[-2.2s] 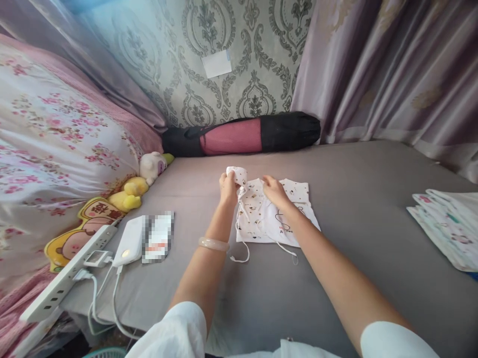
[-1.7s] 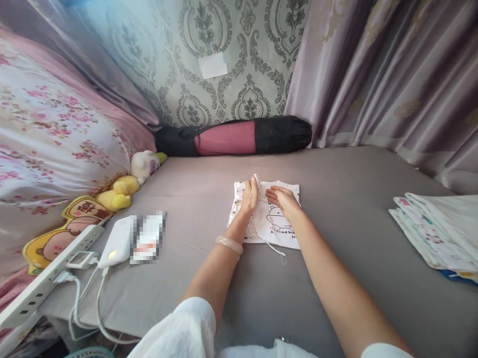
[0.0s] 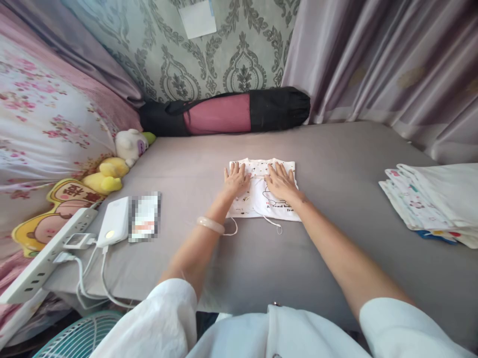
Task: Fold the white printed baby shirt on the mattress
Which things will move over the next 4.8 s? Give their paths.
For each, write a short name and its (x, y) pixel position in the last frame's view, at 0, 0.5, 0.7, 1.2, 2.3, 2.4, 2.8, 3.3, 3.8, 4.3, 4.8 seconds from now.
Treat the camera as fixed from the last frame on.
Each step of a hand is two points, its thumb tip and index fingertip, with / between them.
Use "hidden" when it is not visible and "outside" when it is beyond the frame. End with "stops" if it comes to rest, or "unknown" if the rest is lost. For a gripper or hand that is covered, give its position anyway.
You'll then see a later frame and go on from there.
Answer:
white printed baby shirt: (261, 189) (262, 187) (261, 187) (263, 188) (263, 200) (263, 199) (261, 187) stops
left hand: (250, 175)/(246, 165) (256, 204)/(256, 190) (243, 197)/(243, 186) (232, 204)/(225, 208) (230, 217)/(227, 221) (229, 209)/(226, 213) (225, 182)/(230, 183) (233, 168)/(236, 173) (239, 170)/(227, 169) (246, 175)/(247, 167) (257, 182)/(255, 173)
right hand: (266, 177)/(268, 166) (260, 201)/(256, 187) (263, 200)/(258, 188) (305, 197)/(302, 197) (305, 226)/(306, 232) (308, 217)/(306, 224) (299, 192)/(294, 180) (282, 187)/(284, 171) (275, 188)/(283, 171) (263, 181)/(262, 170) (261, 184)/(258, 173)

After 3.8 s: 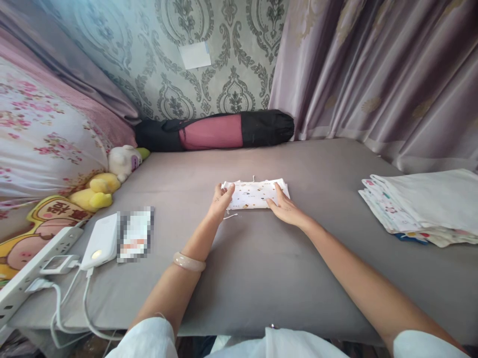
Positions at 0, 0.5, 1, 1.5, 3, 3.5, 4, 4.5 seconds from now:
left hand: (233, 183)/(222, 182) (240, 187)/(240, 180) (251, 194)/(248, 185) (246, 193)/(240, 184) (233, 192)/(225, 184) (211, 181)/(215, 183) (205, 185)/(209, 184) (205, 185)/(210, 184)
right hand: (267, 199)/(274, 183) (256, 192)/(255, 182) (254, 196)/(251, 186) (259, 194)/(261, 183) (275, 190)/(281, 181) (260, 195)/(264, 184) (245, 191)/(248, 182) (239, 193)/(242, 183)

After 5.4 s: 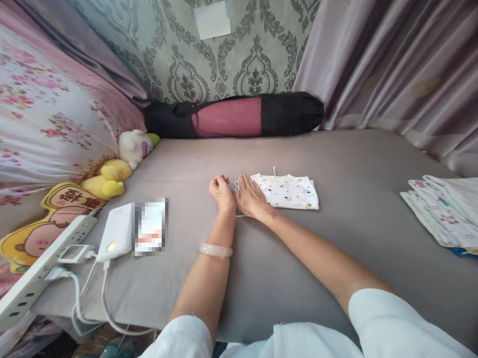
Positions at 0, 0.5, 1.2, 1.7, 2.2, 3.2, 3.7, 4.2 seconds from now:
white printed baby shirt: (277, 192) (278, 192) (277, 192) (274, 192) (274, 192) (283, 165) (280, 192) (278, 197)
left hand: (220, 178)/(224, 177) (222, 175)/(226, 175) (261, 192)/(267, 185) (264, 190)/(257, 179) (254, 181)/(255, 179) (248, 159)/(253, 155) (243, 196)/(254, 196) (252, 201)/(255, 202)
right hand: (236, 190)/(241, 177) (236, 190)/(240, 178) (266, 191)/(265, 180) (282, 186)/(287, 177) (297, 180)/(292, 179) (317, 161)/(311, 155) (323, 198)/(307, 196) (314, 204)/(300, 204)

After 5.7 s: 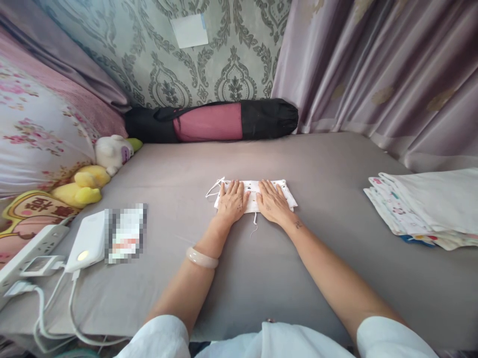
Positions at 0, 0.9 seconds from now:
right hand: (259, 194)/(260, 182) (267, 192)/(271, 182)

